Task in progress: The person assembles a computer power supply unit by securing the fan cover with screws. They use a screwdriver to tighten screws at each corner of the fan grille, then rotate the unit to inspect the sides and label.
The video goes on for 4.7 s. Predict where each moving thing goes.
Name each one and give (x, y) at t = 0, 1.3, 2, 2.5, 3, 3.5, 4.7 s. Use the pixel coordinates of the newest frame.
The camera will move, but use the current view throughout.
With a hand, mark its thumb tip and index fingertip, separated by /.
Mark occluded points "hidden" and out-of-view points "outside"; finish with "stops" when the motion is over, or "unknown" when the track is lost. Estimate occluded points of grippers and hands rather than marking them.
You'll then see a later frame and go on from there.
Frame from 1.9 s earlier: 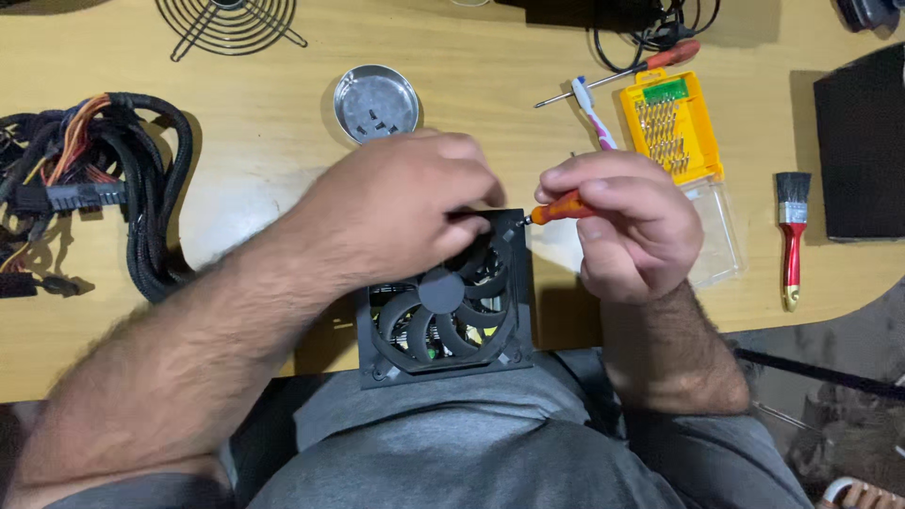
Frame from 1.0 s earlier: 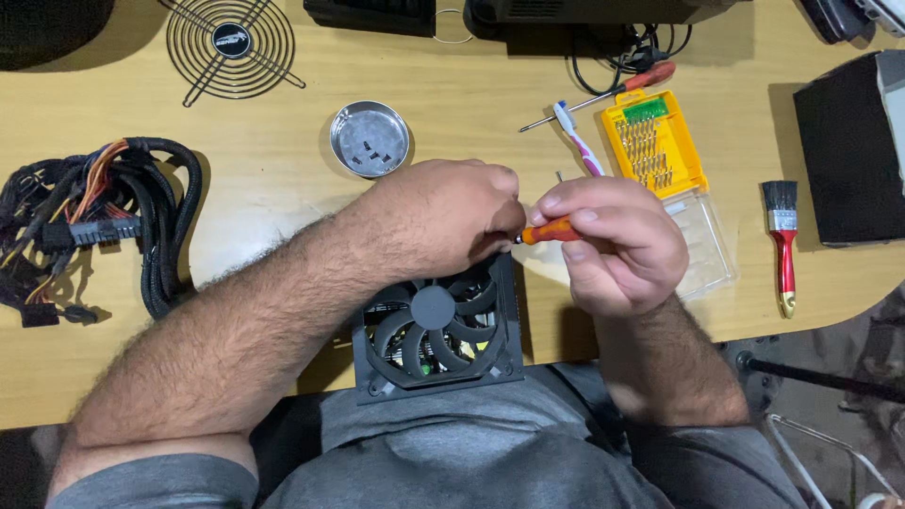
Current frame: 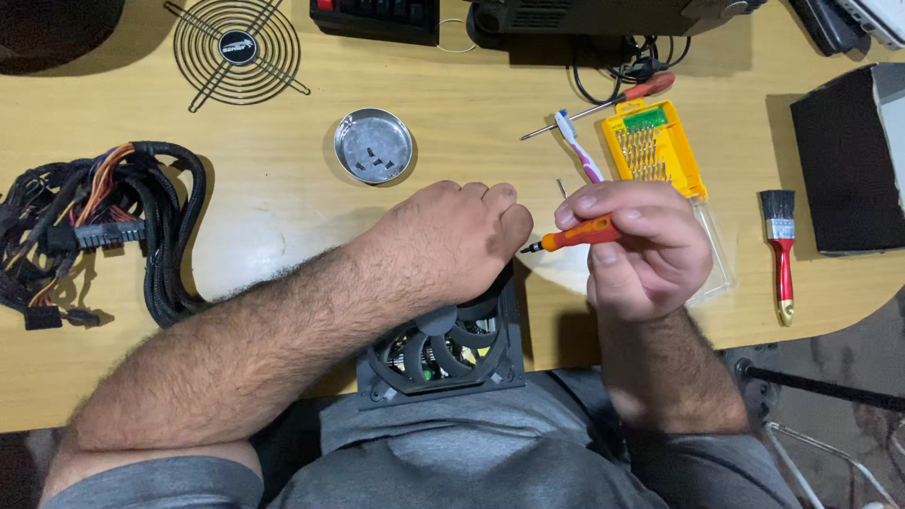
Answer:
orange and red bit screwdriver: (580, 235) (590, 220) (572, 390) (565, 389) (557, 389) (556, 394) (553, 398)
left hand: (510, 231)/(498, 230) (348, 80)/(348, 89) (414, 271)/(418, 260) (407, 266)/(407, 263) stops
right hand: (603, 246)/(624, 220) (615, 225)/(637, 198) (579, 406)/(599, 387) (572, 406)/(596, 392) (572, 411)/(577, 387) (581, 469)/(580, 409) (614, 445)/(574, 413)

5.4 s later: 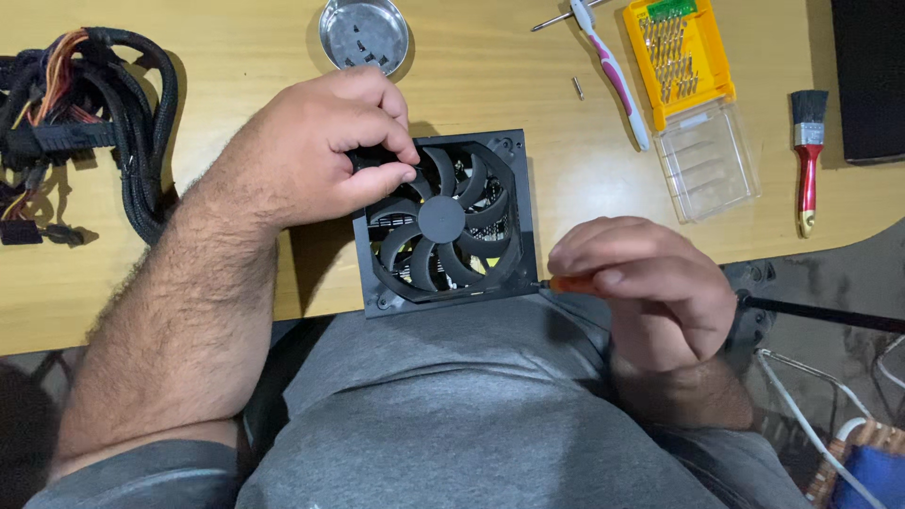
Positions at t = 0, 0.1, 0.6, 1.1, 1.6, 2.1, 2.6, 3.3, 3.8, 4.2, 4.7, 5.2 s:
orange and red bit screwdriver: (575, 284) (576, 286) (574, 285) (577, 283) (574, 286) (582, 291) (633, 299) (653, 298) (669, 299) (644, 287) (647, 294) (398, 326)
left hand: (410, 172)/(412, 163) (410, 169)/(412, 162) (411, 168)/(411, 162) (411, 169)/(411, 162) (410, 170)/(410, 163) (427, 175)/(423, 155) (537, 285)/(523, 289) (577, 273)/(546, 273) (475, 155)/(446, 167) (369, 19)/(346, 21) (296, 22)/(301, 37) (365, 327)/(344, 290)
right hand: (619, 283)/(602, 287) (580, 351)/(602, 292) (563, 308)/(599, 289) (608, 303)/(612, 280) (618, 291)/(598, 287) (567, 304)/(603, 297) (616, 313)/(678, 311) (639, 309)/(699, 306) (664, 317)/(731, 306) (640, 306)/(703, 288) (650, 324)/(714, 287) (410, 351)/(416, 317)

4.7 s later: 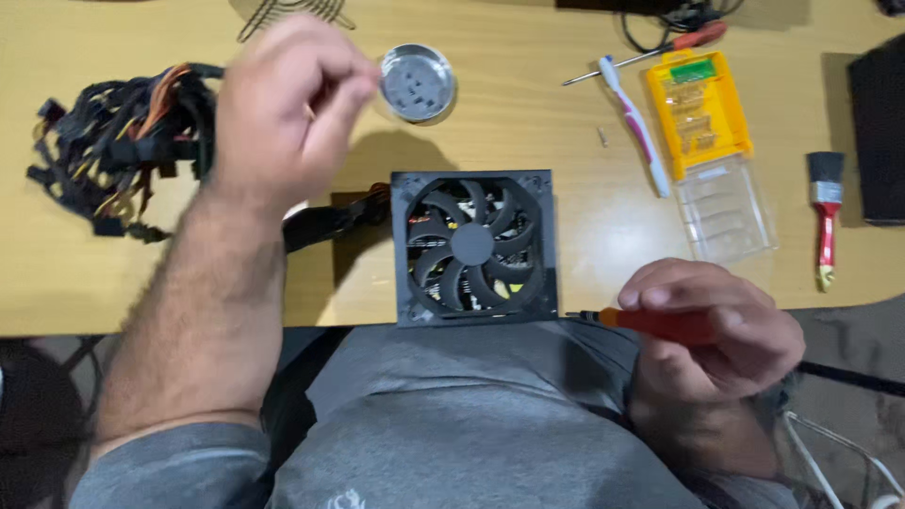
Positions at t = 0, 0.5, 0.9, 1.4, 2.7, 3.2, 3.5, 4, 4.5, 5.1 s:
orange and red bit screwdriver: (658, 324) (431, 332) (410, 318) (413, 319) (385, 348) (364, 334) (369, 338) hidden hidden (370, 330)
left hand: (369, 73)/(371, 84) (394, 336)/(379, 301) (401, 335)/(387, 314) (402, 334)/(387, 311) (394, 328)/(387, 307) (380, 336)/(410, 314) (406, 350)/(392, 315) (397, 348)/(389, 323) (391, 348)/(395, 323) (414, 343)/(393, 311)
right hand: (660, 353)/(719, 321) (439, 356)/(449, 323) (418, 329)/(422, 306) (421, 331)/(425, 310) (401, 359)/(382, 371) (410, 341)/(382, 337) (407, 392)/(376, 345) (412, 366)/(367, 332) (408, 359)/(367, 332) (392, 382)/(378, 331)

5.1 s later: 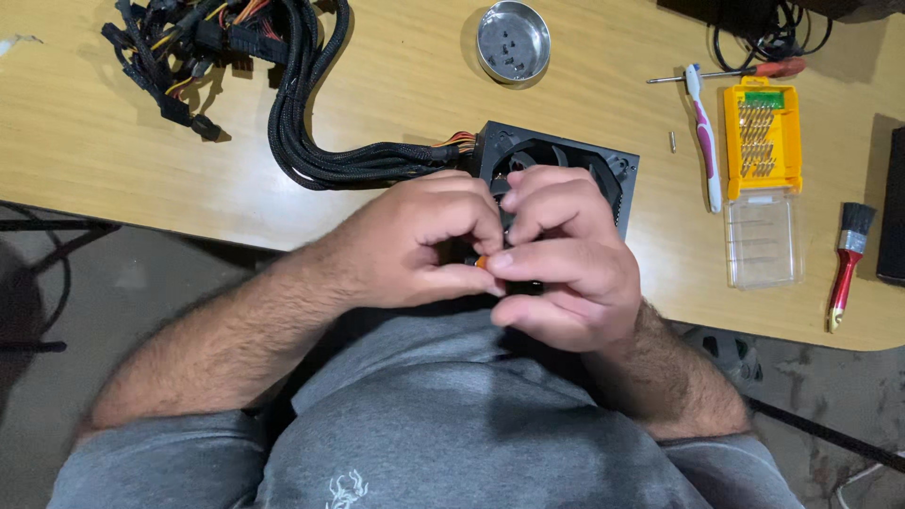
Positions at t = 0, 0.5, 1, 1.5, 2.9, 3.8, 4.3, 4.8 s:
orange and red bit screwdriver: (485, 263) (483, 261) (493, 264) (504, 268) (583, 274) (602, 134) (531, 106) (532, 99)
left hand: (506, 290)/(491, 254) (503, 286)/(487, 252) (469, 268)/(470, 263) (473, 268)/(469, 263) outside/(503, 7) (479, 128)/(492, 116) (484, 147)/(489, 127) (485, 145)/(493, 125)
right hand: (498, 318)/(494, 265) (488, 312)/(492, 261) (485, 288)/(495, 271) (491, 287)/(506, 282) (568, 296)/(604, 289) (582, 163)/(620, 112) (518, 126)/(534, 84) (521, 115)/(541, 76)

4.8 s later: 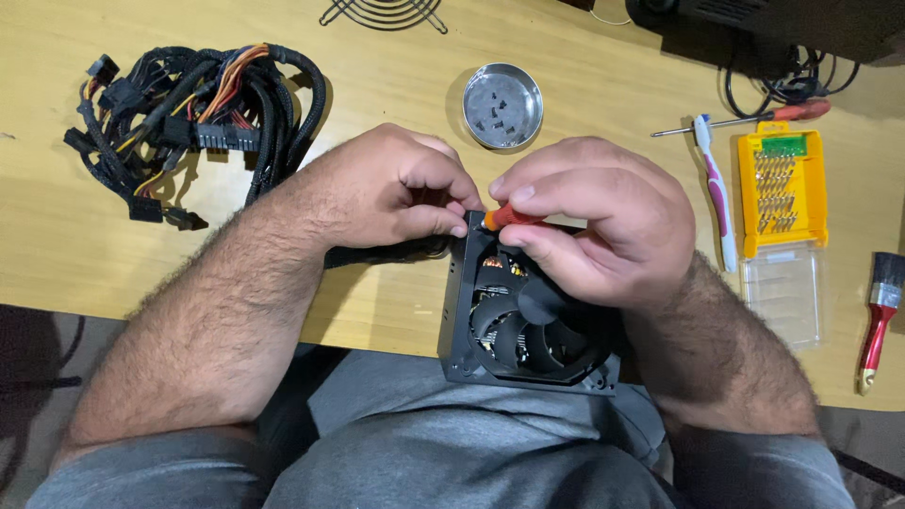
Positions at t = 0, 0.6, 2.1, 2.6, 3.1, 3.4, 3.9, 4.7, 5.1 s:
left hand: (467, 235)/(477, 210) (472, 233)/(481, 213) (503, 244)/(488, 215) (512, 252)/(488, 208) (501, 251)/(496, 211) (495, 238)/(508, 218) (503, 258)/(496, 211) (491, 228)/(494, 211) (490, 233)/(508, 201)
right hand: (497, 231)/(515, 197) (512, 260)/(517, 210) (527, 216)/(497, 200) (496, 241)/(520, 215) (505, 276)/(493, 218) (517, 225)/(495, 200) (500, 241)/(511, 237) (528, 210)/(496, 197) (518, 220)/(507, 198)

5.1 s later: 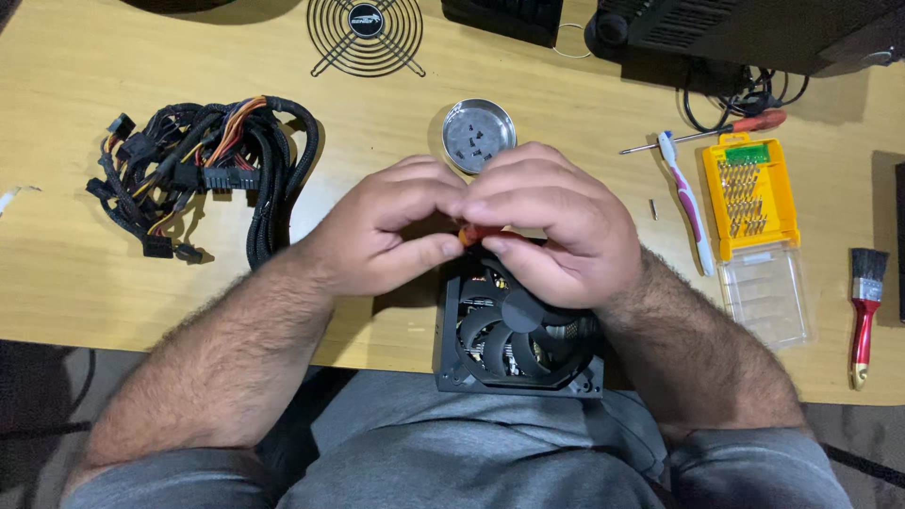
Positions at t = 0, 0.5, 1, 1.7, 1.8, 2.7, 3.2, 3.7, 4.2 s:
orange and red bit screwdriver: (477, 232) (476, 229) (480, 228) (504, 220) (520, 210) outside outside (666, 291) (640, 281)
left hand: (462, 246)/(478, 218) (469, 256)/(467, 218) (457, 246)/(469, 237) (462, 244)/(455, 236) (461, 245)/(452, 235) (500, 95)/(479, 96) (472, 240)/(474, 208) (455, 281)/(479, 227) (452, 294)/(476, 226)
right hand: (484, 233)/(471, 213) (487, 232)/(469, 204) (492, 221)/(467, 203) (515, 227)/(515, 200) (533, 214)/(539, 184) outside outside (645, 293)/(665, 313) (622, 292)/(638, 299)

